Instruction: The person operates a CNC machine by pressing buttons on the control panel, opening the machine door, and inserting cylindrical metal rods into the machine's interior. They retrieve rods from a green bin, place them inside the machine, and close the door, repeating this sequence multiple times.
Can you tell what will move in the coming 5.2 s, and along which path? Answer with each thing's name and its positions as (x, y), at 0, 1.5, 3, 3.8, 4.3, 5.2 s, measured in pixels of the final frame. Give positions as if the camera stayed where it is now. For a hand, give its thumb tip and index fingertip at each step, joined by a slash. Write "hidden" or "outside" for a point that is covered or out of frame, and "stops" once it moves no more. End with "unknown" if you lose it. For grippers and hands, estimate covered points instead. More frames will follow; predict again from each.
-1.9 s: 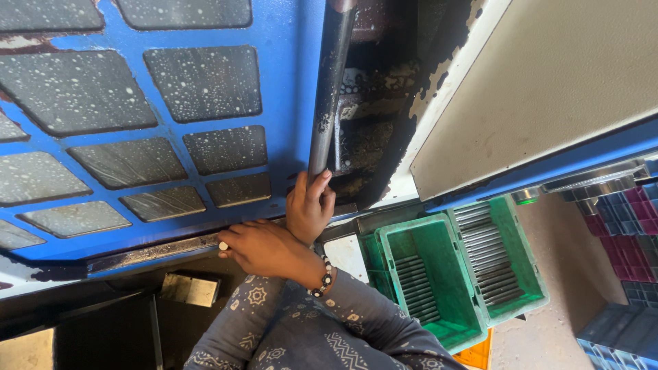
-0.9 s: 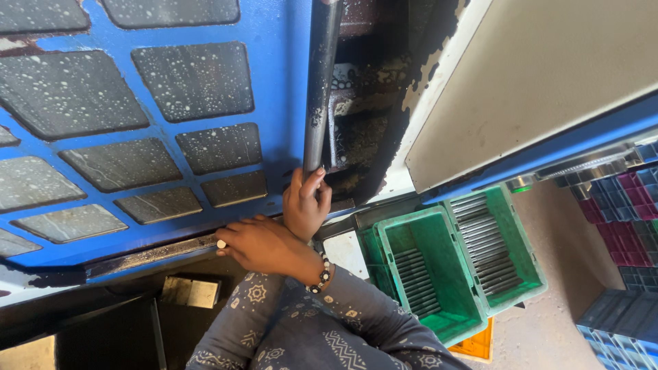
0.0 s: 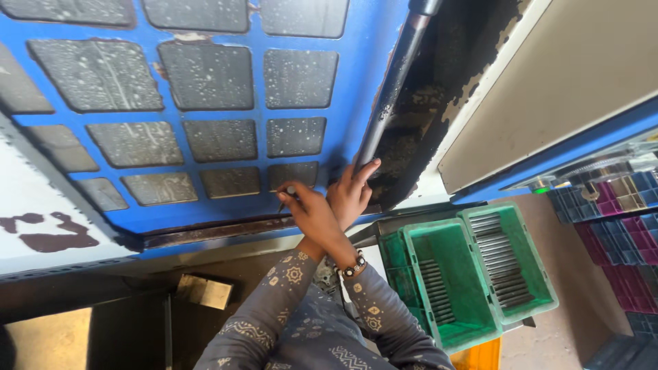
blue sliding machine door with windows: (211, 115) (240, 100) (223, 131) (223, 141) (210, 138) (211, 149)
cylindrical steel rod: (286, 198) (283, 214) (300, 151) (313, 155) (302, 133) (305, 130)
shiny cylindrical steel rod: hidden hidden (299, 128) (311, 131) (305, 156) (316, 151)
left hand: (367, 184)/(375, 160) (334, 183)/(337, 164) (285, 202)/(286, 190) (286, 204)/(288, 193) (287, 205)/(289, 197) (286, 211)/(287, 203)
right hand: (281, 197)/(282, 190) (278, 221)/(272, 223) (310, 119)/(297, 120) (336, 122)/(320, 130) (317, 120)/(308, 130) (314, 128)/(311, 131)

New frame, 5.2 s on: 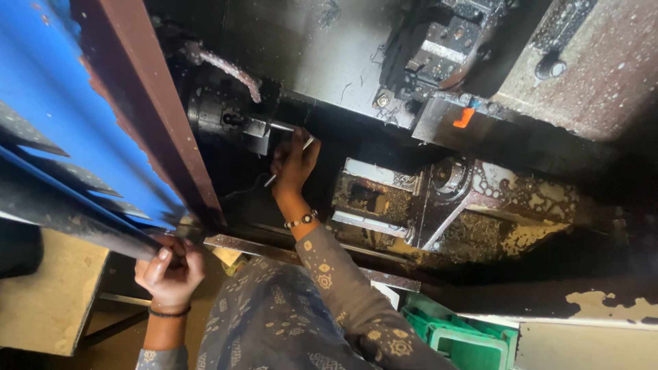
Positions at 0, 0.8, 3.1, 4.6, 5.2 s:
blue sliding machine door with windows: (72, 128) (77, 152) (258, 185) (322, 157) (322, 157)
shiny cylindrical steel rod: (289, 161) (284, 177) outside (256, 350) outside
left hand: (186, 241)/(165, 246) (189, 253)/(167, 265) (273, 238)/(249, 219) outside outside
right hand: (295, 131)/(297, 130) (283, 153)/(300, 137) outside (258, 365)/(259, 358) outside

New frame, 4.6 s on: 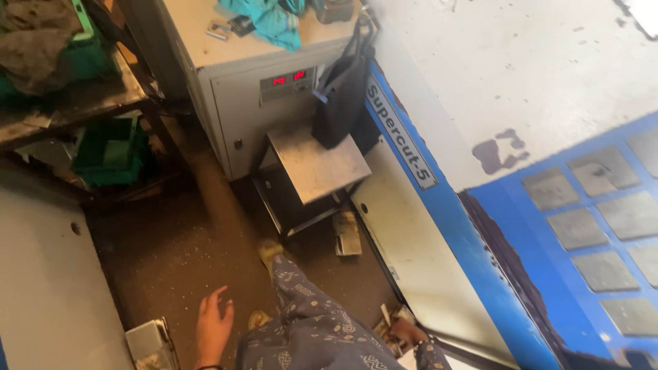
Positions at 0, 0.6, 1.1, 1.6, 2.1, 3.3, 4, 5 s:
shiny cylindrical steel rod: (388, 319) (353, 51) outside outside outside (269, 52) (256, 55) (254, 43)
small metal snap gauge: (218, 30) (218, 30) (218, 30) (218, 30) (218, 30) (222, 57) (233, 23) outside
left hand: (231, 300)/(224, 283) (246, 141)/(233, 115) (261, 84)/(241, 43) (255, 86)/(245, 59) (245, 68)/(243, 59) (219, 85)/(222, 63) (243, 52)/(234, 43) (252, 30)/(247, 14)
right hand: (383, 329)/(381, 327) (345, 56)/(349, 54) (341, 1)/outside (338, 1)/outside outside (268, 63)/(263, 61) (263, 56)/(256, 68) (265, 40)/(266, 64)

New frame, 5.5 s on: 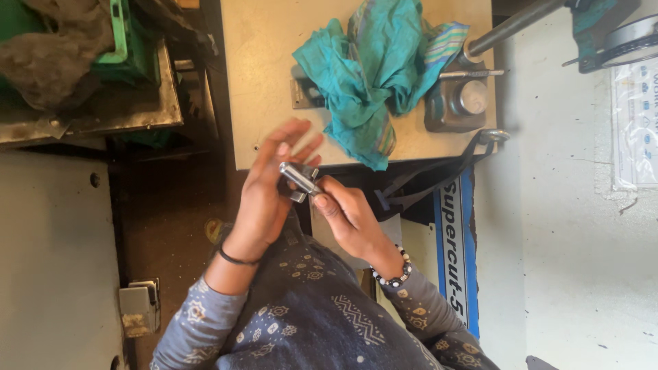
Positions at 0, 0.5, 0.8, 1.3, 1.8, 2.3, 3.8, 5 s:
shiny cylindrical steel rod: (309, 186) (295, 217) (298, 214) (304, 224) (297, 212) (283, 249) (264, 217) (240, 229)
small metal snap gauge: (302, 185) (291, 212) (290, 211) (296, 222) (298, 212) (253, 173) (261, 206) (235, 219)
left hand: (280, 145)/(297, 130) (291, 166)/(294, 186) (288, 172)/(310, 161) (303, 190)/(322, 195) (297, 174)/(304, 202) (275, 148)/(263, 174) (280, 179)/(256, 202) (257, 193)/(241, 216)
right hand: (316, 198)/(318, 203) (299, 220)/(299, 214) (306, 220)/(306, 217) (309, 228)/(302, 222) (307, 222)/(305, 225) (272, 231)/(283, 228) (260, 233)/(265, 226) (240, 238)/(235, 235)

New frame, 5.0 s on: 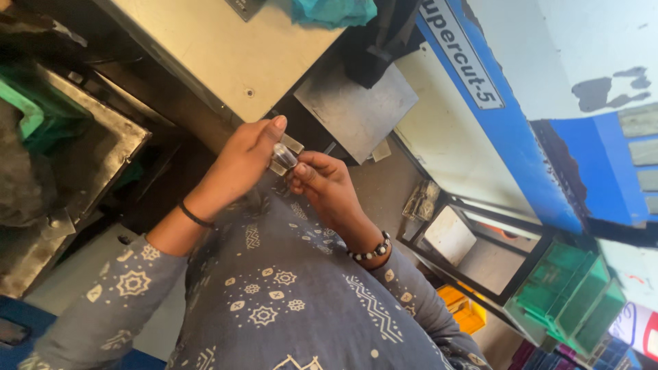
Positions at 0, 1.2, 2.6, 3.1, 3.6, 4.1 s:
shiny cylindrical steel rod: (291, 162) (470, 278) (509, 323) (557, 324) (605, 330) (569, 321)
small metal snap gauge: (285, 155) (455, 267) (514, 326) (534, 314) (551, 299) (537, 305)
left hand: (283, 119)/(284, 151) (470, 251)/(452, 268) (524, 329)/(513, 328) (548, 316)/(535, 312) (565, 288)/(554, 294) (556, 301)/(548, 303)
right hand: (298, 169)/(291, 170) (464, 288)/(478, 284) (504, 326)/(506, 328) (554, 326)/(553, 324) (602, 335)/(603, 336) (570, 328)/(564, 326)

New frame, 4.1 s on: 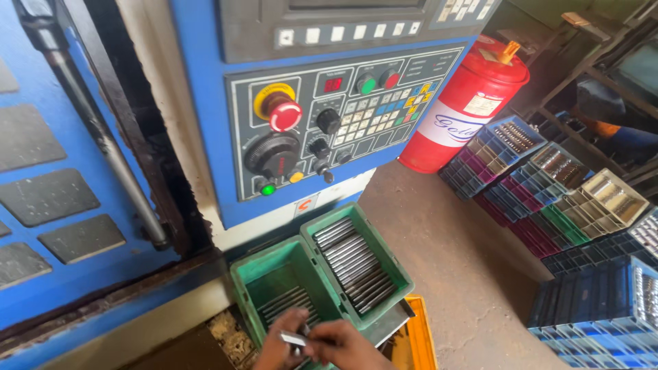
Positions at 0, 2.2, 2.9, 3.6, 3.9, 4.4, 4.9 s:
shiny cylindrical steel rod: (300, 342) (296, 321) (278, 330) (255, 324) (253, 329) (257, 343) (280, 332)
small metal snap gauge: (296, 347) (289, 317) (270, 328) (248, 324) (246, 327) (250, 340) (273, 332)
left hand: (304, 311)/(305, 322) (279, 288)/(287, 303) (259, 306)/(265, 324) (243, 294)/(246, 313) (242, 297)/(247, 305) (249, 306)/(254, 321) (263, 307)/(271, 318)

